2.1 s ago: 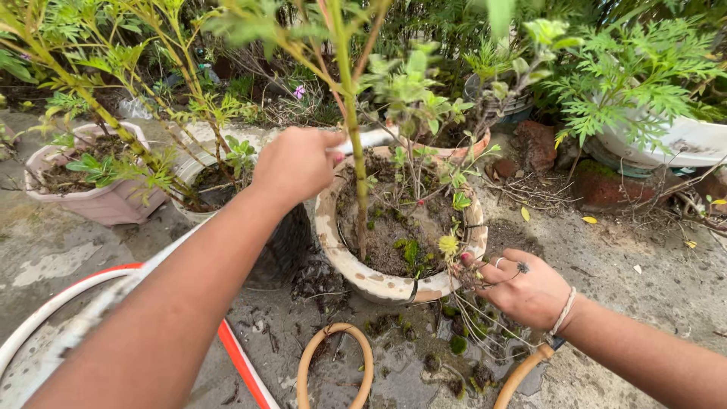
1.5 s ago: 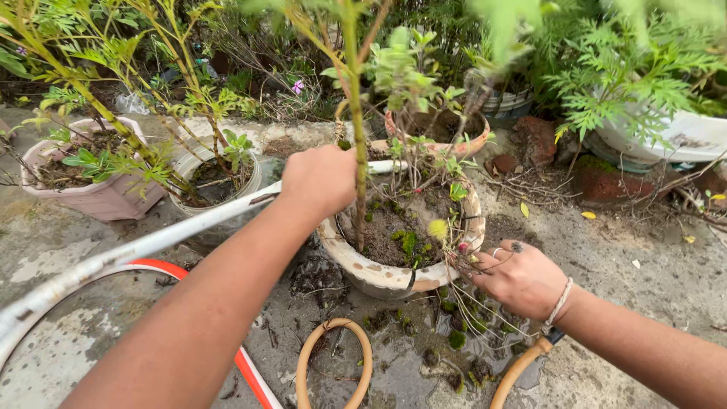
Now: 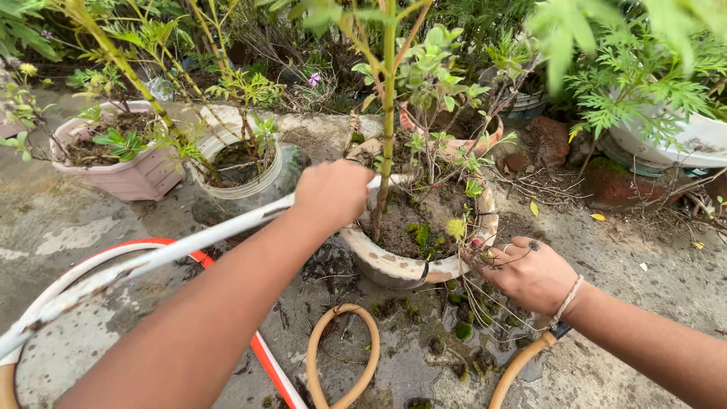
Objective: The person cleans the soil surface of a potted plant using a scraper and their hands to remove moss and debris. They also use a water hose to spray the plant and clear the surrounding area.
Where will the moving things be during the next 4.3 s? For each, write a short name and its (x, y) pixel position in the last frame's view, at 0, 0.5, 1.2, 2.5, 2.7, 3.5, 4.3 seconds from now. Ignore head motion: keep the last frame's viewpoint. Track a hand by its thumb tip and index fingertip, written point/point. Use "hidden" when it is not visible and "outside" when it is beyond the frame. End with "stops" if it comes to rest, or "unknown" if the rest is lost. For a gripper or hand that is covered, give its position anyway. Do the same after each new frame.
long white metal scraper rod: (210, 236) (205, 242) (193, 235) (190, 245) (196, 228) (208, 216) (211, 204)
left hand: (355, 194)/(364, 186) (344, 203)/(356, 194) (331, 198)/(345, 188) (331, 176)/(339, 166) (337, 184)/(349, 173) (348, 186)/(356, 182) (347, 177)/(362, 168)

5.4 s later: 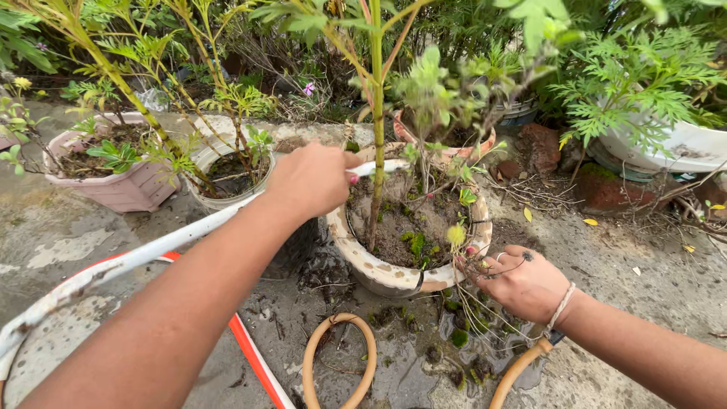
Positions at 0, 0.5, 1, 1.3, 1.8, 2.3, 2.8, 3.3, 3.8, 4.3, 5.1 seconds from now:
long white metal scraper rod: (193, 231) (190, 195) (205, 221) (203, 257) (201, 247) (194, 234) (350, 126) (203, 235) (206, 233) (198, 260) (197, 259)
left hand: (347, 178)/(360, 166) (337, 198)/(349, 186) (339, 201)/(354, 188) (335, 212)/(345, 199) (326, 189)/(342, 170) (337, 206)/(351, 195) (331, 155)/(340, 142) (351, 194)/(361, 190) (351, 205)/(366, 198) (352, 178)/(362, 168) (330, 196)/(344, 181)
right hand: (497, 290)/(481, 281) (500, 280)/(478, 271) (531, 224)/(520, 220) (531, 230)/(510, 214) (449, 320)/(431, 289) (460, 306)/(434, 290) (454, 301)/(440, 296) stops

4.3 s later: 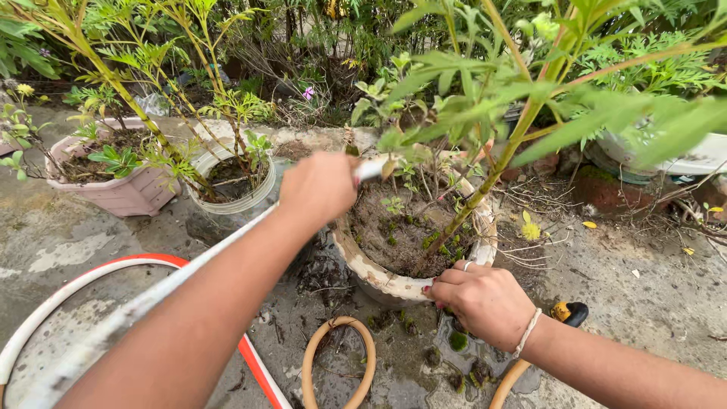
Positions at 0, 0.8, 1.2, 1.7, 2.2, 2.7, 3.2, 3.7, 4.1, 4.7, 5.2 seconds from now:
long white metal scraper rod: (199, 262) (198, 262) (176, 251) (310, 201) (184, 283) (205, 269) (138, 348) (172, 295) (155, 302) (240, 95) (172, 142)
left hand: (351, 181)/(360, 171) (329, 199)/(342, 184) (313, 174)/(323, 162) (299, 216)/(304, 195) (308, 195)/(322, 181) (336, 185)/(343, 177) (277, 276)/(295, 245) (278, 224)/(285, 201) (282, 237)/(293, 214) (372, 203)/(366, 205) (357, 179)/(359, 179)

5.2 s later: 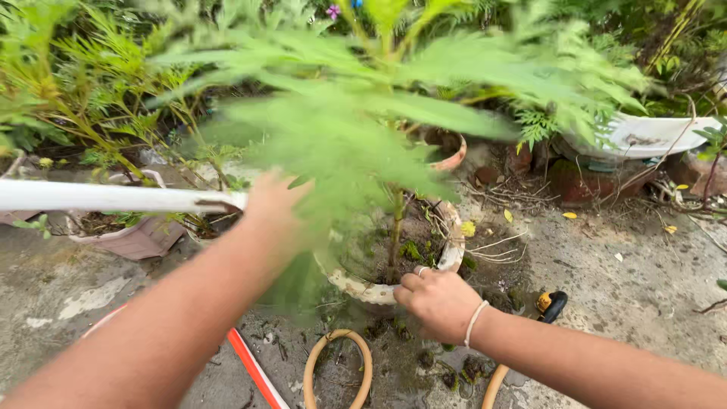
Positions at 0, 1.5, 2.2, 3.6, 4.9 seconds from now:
long white metal scraper rod: (153, 200) (180, 280) (180, 293) (182, 272) (207, 286)
left hand: (314, 207)/(318, 207) (288, 230)/(301, 212) (267, 232)/(274, 216) (304, 252)/(302, 249) (320, 258)/(330, 244)
right hand: (420, 314)/(409, 299) (408, 310)/(393, 292) (409, 312)/(391, 291) (439, 292)/(431, 269) (449, 295)/(460, 274)

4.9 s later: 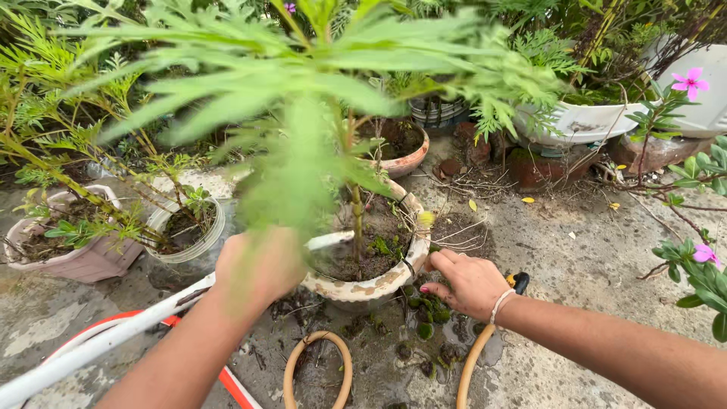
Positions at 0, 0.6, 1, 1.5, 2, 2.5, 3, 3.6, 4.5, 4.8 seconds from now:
long white metal scraper rod: (170, 304) (193, 297) (207, 319) (189, 297) (209, 323) (208, 311) (206, 321) (202, 311) (197, 319) (362, 258)
left hand: (290, 264)/(300, 248) (314, 262)/(319, 254) (330, 278)/(335, 270) (313, 257)/(321, 238) (329, 268)/(329, 262) (322, 264)/(321, 258) (334, 271)/(346, 254) (336, 263)/(343, 256) stops
right hand: (422, 289)/(432, 267) (453, 279)/(450, 261) (461, 282)/(457, 264) (466, 280)/(462, 264) (456, 287)/(446, 265) (448, 288)/(435, 258) (458, 285)/(440, 254) (459, 276)/(447, 253) (457, 285)/(427, 247) (464, 277)/(434, 248)

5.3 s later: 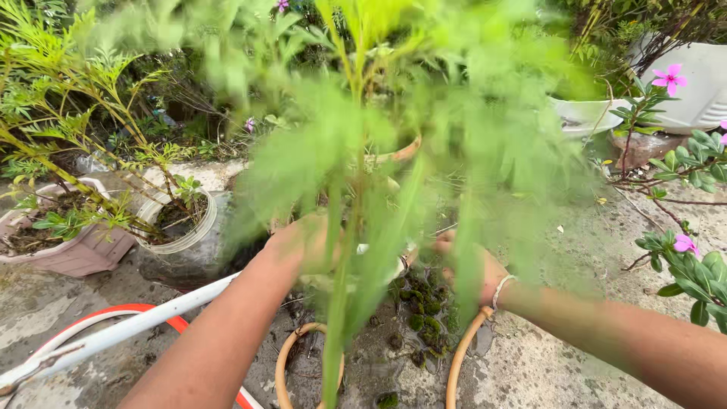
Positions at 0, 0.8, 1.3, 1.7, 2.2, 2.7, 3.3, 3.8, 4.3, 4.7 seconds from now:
long white metal scraper rod: (187, 302) (184, 321) (148, 295) (142, 301) (136, 305) (136, 283) (87, 314) (125, 340) (171, 335) (192, 334)
left hand: (334, 246)/(342, 238) (328, 255)/(345, 246) (297, 250)/(305, 242) (310, 260)/(306, 251) (307, 252)/(308, 230) (304, 255)/(310, 250) (266, 256)/(262, 253) (286, 285)/(301, 270) (316, 276)/(326, 263) (321, 285)/(321, 286)
right hand: (451, 270)/(424, 242) (452, 269)/(419, 238) (445, 271)/(425, 250) (433, 279)/(411, 250) (444, 281)/(417, 256) (447, 275)/(430, 254) (411, 270)/(403, 242) (405, 269)/(411, 256) (421, 264)/(430, 253) (419, 255)/(421, 257)

